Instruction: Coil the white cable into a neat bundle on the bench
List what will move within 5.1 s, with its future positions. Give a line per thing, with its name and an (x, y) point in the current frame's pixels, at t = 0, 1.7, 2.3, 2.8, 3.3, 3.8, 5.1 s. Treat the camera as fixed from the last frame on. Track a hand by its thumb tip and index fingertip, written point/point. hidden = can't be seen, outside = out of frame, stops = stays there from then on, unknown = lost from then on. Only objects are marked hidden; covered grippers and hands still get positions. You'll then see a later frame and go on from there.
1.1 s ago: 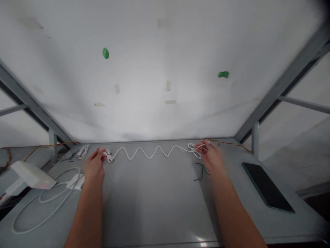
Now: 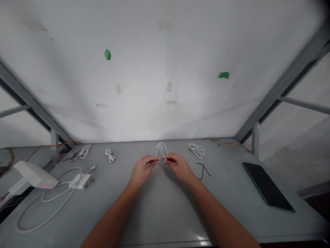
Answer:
white cable: (160, 149) (159, 160) (159, 157) (161, 159) (161, 159) (161, 160) hidden
black twist tie: (204, 167) (202, 165) (179, 161) (158, 157) (156, 159) (157, 161) hidden
left hand: (159, 161)/(160, 160) (156, 156)/(158, 159) (156, 156)/(157, 154) (159, 157)/(160, 158) (159, 158)/(160, 163) (156, 159)/(160, 160) (152, 171)/(159, 170)
right hand: (164, 161)/(162, 160) (206, 171)/(212, 170) (199, 152)/(198, 155) (159, 164)/(160, 165) (158, 165)/(159, 167) (160, 168)/(156, 172) (163, 167)/(158, 168)

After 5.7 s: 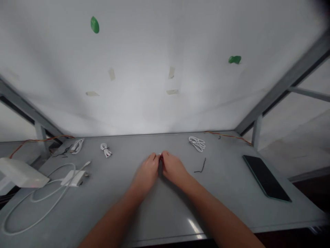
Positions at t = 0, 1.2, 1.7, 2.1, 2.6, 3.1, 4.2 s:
left hand: (155, 163)/(162, 161) (150, 154)/(151, 148) stops
right hand: (165, 163)/(160, 161) (167, 154)/(168, 145) stops

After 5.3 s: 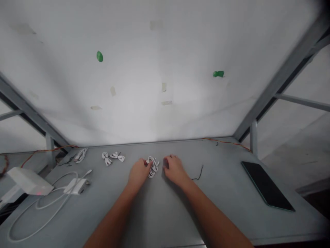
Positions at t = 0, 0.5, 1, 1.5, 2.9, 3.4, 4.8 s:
white cable: (153, 166) (155, 164) (159, 154) (158, 154) (162, 168) (160, 169) (154, 158)
black twist tie: (200, 175) (200, 175) (200, 175) (200, 175) (200, 175) (200, 175) (153, 158)
left hand: (151, 162)/(148, 166) (144, 158)/(143, 162) (111, 150)/(112, 151) (156, 163)/(160, 163) (159, 164)/(159, 169) (159, 160)/(161, 160) (150, 161)/(151, 156)
right hand: (164, 167)/(162, 161) (167, 166)/(169, 165) (206, 139)/(209, 143) (162, 163)/(160, 161) (156, 169)/(162, 163) (161, 155)/(159, 162) (152, 163)/(156, 165)

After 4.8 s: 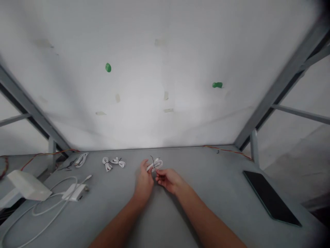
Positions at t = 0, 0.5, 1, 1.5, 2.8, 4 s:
white cable: (155, 165) (155, 162) (155, 166) (152, 165) (153, 169) (162, 169)
black twist tie: (154, 164) (153, 163) (153, 168) (153, 167) (153, 168) (164, 167)
left hand: (150, 167)/(151, 162) (151, 163)/(153, 161) (155, 164)/(154, 167) (150, 161)/(153, 169) (155, 165)/(156, 173) (159, 172)/(165, 168)
right hand: (153, 169)/(157, 171) (153, 169)/(156, 172) (156, 171)/(155, 172) (156, 170)/(154, 168) (156, 169)/(154, 172) (167, 165)/(168, 165)

